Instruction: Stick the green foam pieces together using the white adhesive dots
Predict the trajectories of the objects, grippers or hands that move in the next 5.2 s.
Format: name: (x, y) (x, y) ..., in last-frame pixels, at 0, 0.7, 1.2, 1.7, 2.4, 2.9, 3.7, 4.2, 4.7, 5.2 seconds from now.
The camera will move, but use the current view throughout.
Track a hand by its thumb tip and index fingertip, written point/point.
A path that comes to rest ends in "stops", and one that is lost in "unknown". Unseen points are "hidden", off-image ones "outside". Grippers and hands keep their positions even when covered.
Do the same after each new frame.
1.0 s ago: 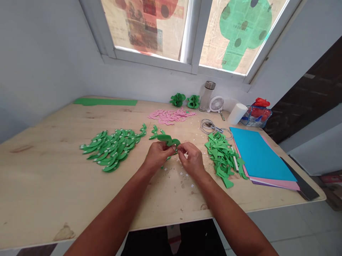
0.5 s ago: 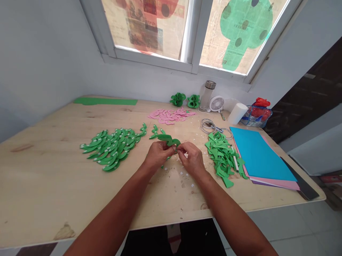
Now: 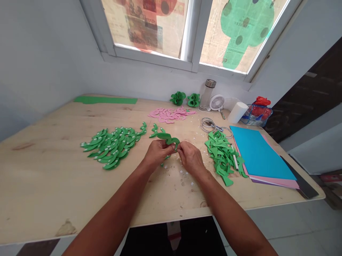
stack of curved green foam pieces: (169, 139) (171, 138) (173, 140) (175, 142) (174, 142) (170, 138) (167, 137) (176, 139) (178, 137) (178, 136)
left hand: (178, 147)/(174, 149) (177, 145)/(175, 150) (178, 147)/(178, 148) (177, 146)/(178, 148) (179, 147)/(179, 150) (180, 145)/(177, 147) (177, 144)/(175, 145) (180, 149)/(180, 151) (183, 152)/(179, 151) (181, 150)/(178, 149)
right hand: (179, 150)/(178, 152) (179, 149)/(178, 150) (179, 147)/(179, 150) (179, 147)/(180, 150) (180, 148)/(180, 150) (180, 149)/(180, 150) (184, 145)/(183, 146) (181, 144)/(182, 147) (183, 143)/(183, 144) (183, 143)/(183, 144)

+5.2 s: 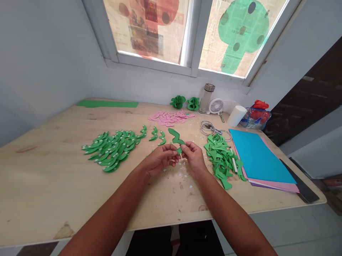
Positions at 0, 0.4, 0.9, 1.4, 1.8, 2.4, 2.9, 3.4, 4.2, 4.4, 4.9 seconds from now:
stack of curved green foam pieces: (177, 139) (180, 138) (174, 140) (176, 143) (177, 144) (176, 147) (178, 150) (184, 147) stops
left hand: (179, 153)/(177, 152) (179, 152)/(179, 149) (175, 143)/(173, 146) (176, 146)/(174, 150) (175, 146)/(175, 150) (175, 144)/(174, 149) (178, 146)/(176, 152) (184, 154)/(182, 147) (181, 157)/(179, 150) (182, 157)/(180, 150) (180, 159)/(180, 153)
right hand: (181, 146)/(182, 147) (184, 145)/(184, 146) (178, 149)/(178, 150) (177, 152)/(178, 154) (178, 152)/(179, 156) (179, 149)/(179, 157) (182, 145)/(180, 150) (187, 142)/(185, 145) stops

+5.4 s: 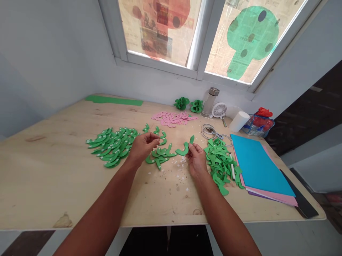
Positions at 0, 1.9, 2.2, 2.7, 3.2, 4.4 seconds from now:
stack of curved green foam pieces: (186, 148) (183, 149) (178, 156) (173, 158) (168, 162) (167, 164)
curved green foam piece with white dots: (167, 151) (167, 151) (167, 151) (165, 155) (162, 159) (161, 155)
left hand: (161, 141)/(160, 140) (163, 154)/(162, 155) (164, 153)/(162, 155) (163, 156)/(163, 157) (162, 157)/(163, 157) (162, 152)/(161, 153)
right hand: (189, 145)/(189, 147) (185, 146)/(185, 148) (180, 151)/(180, 151) (175, 153)/(175, 153) (170, 156)/(170, 157) (168, 158)/(168, 158)

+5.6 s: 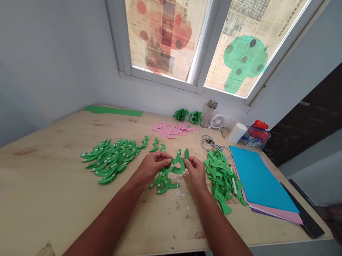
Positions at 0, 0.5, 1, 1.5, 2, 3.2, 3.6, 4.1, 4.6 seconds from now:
left hand: (175, 161)/(172, 160) (180, 165)/(176, 168) (182, 164)/(177, 167) (181, 163)/(175, 166) (180, 163)/(175, 166) (180, 163)/(176, 164) stops

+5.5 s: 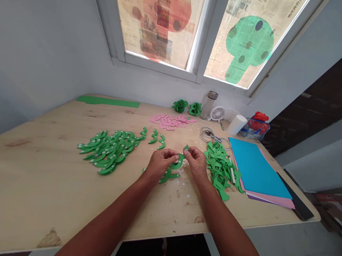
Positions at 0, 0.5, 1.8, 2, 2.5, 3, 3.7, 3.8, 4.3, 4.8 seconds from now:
right hand: (184, 152)/(184, 151) (191, 150)/(186, 144) (190, 152)/(188, 147) (190, 151)/(189, 147) (190, 151)/(189, 146) (185, 152)/(184, 147) (183, 153)/(184, 153) (183, 153)/(184, 154) (182, 153)/(183, 155) (182, 155)/(182, 156)

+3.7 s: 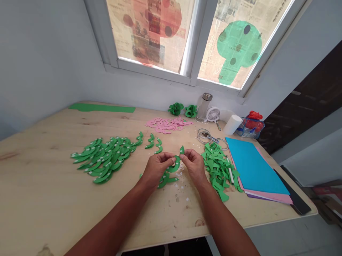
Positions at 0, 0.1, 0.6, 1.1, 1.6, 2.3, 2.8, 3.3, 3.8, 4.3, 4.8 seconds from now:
stack of curved green foam pieces: (177, 161) (177, 162) (176, 162) (176, 162) (173, 167) (174, 168) (175, 169) (175, 169) (174, 173) (174, 178) (175, 162)
left hand: (180, 160)/(177, 159) (180, 160)/(177, 160) (180, 160)/(177, 160) (178, 158)/(176, 156) (176, 156)/(176, 157) (173, 156)/(172, 156) (174, 159)/(175, 159) (175, 159)/(175, 158) (176, 158)/(173, 163) (173, 161)/(171, 167) (173, 158)/(172, 160)
right hand: (180, 156)/(181, 156) (180, 156)/(181, 157) (179, 156)/(181, 158) (179, 158)/(179, 159) (174, 162)/(175, 165) (175, 161)/(177, 163) (175, 164)/(174, 164) (175, 162)/(176, 164) (173, 166)/(174, 167) (171, 169)/(173, 169) (178, 162)/(176, 164)

